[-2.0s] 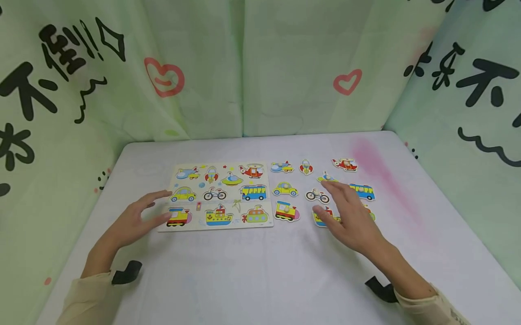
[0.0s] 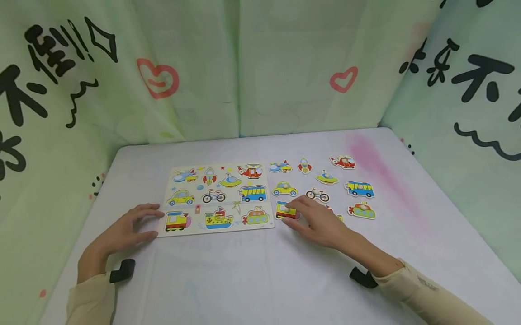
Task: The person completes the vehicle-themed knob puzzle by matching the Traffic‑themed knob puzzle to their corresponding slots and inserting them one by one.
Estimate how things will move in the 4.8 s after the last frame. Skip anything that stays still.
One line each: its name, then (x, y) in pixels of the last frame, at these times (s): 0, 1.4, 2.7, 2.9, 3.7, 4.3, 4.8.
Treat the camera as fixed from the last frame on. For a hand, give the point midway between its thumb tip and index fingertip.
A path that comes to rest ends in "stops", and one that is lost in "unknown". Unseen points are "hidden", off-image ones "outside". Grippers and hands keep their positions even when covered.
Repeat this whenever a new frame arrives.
right hand: (291, 214) (291, 210) (287, 177) (286, 174) (285, 164) stops

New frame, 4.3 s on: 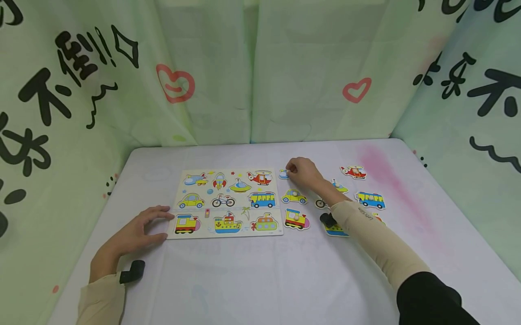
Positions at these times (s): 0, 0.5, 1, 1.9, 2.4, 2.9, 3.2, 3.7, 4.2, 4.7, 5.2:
blue and yellow airplane puzzle piece: (286, 174) (285, 173) (266, 170) (230, 170) (206, 172) (192, 171) (190, 176) (192, 180) stops
right hand: (294, 171) (294, 169) (275, 168) (240, 169) (217, 170) (202, 170) (202, 173) (202, 177) (201, 177) (200, 173) (195, 172)

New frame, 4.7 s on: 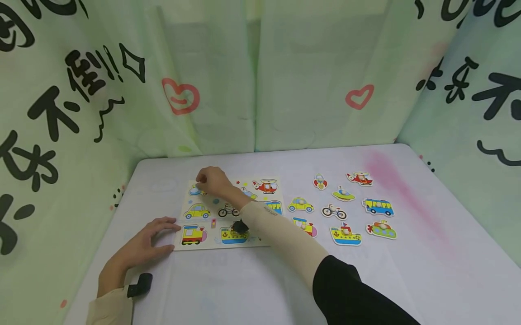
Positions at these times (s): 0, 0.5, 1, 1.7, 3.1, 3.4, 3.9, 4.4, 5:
right hand: (205, 182) (200, 182) (207, 179) (242, 179) (281, 179) (288, 175) (303, 175) (315, 174) (325, 177)

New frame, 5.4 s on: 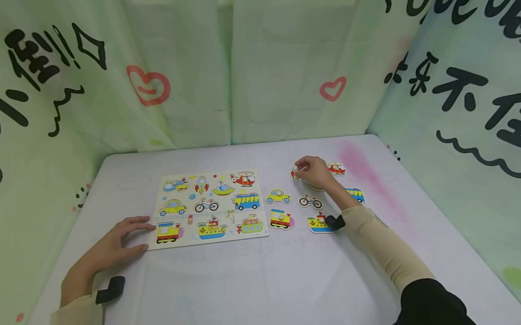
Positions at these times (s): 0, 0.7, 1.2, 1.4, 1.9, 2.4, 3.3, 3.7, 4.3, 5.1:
rocket puzzle piece: (296, 173) (296, 173) (296, 173) (296, 171) (295, 168) (288, 169) (254, 177) (244, 178) (227, 182) (212, 186)
right hand: (302, 170) (301, 170) (301, 169) (302, 167) (300, 165) (293, 165) (261, 174) (249, 174) (234, 178) (218, 183)

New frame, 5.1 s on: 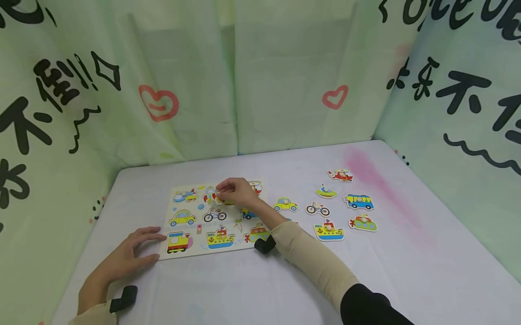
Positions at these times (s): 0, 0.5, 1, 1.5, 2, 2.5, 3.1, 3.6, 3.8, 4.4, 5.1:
right hand: (225, 192) (219, 190) (216, 191) (215, 192) (215, 189) (220, 185) (236, 178) (249, 175) (253, 176) (262, 180) (284, 183)

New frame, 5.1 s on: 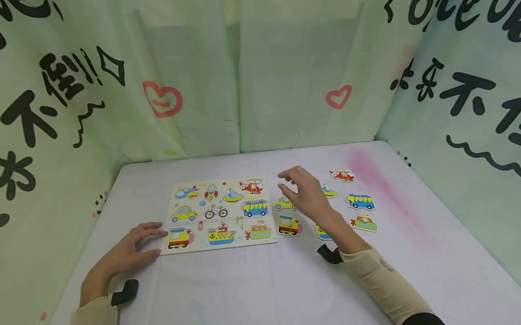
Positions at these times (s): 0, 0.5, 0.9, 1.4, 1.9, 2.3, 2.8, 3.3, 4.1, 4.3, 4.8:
yellow flying saucer puzzle piece: (329, 190) (329, 190) (329, 190) (329, 190) (329, 190) (325, 191) (324, 191) (323, 191) (318, 187) (313, 187) (300, 185)
right hand: (286, 182) (302, 185) (318, 186) (325, 188) (330, 188) (331, 189) (330, 190) (330, 189) (325, 184) (319, 184) (305, 183)

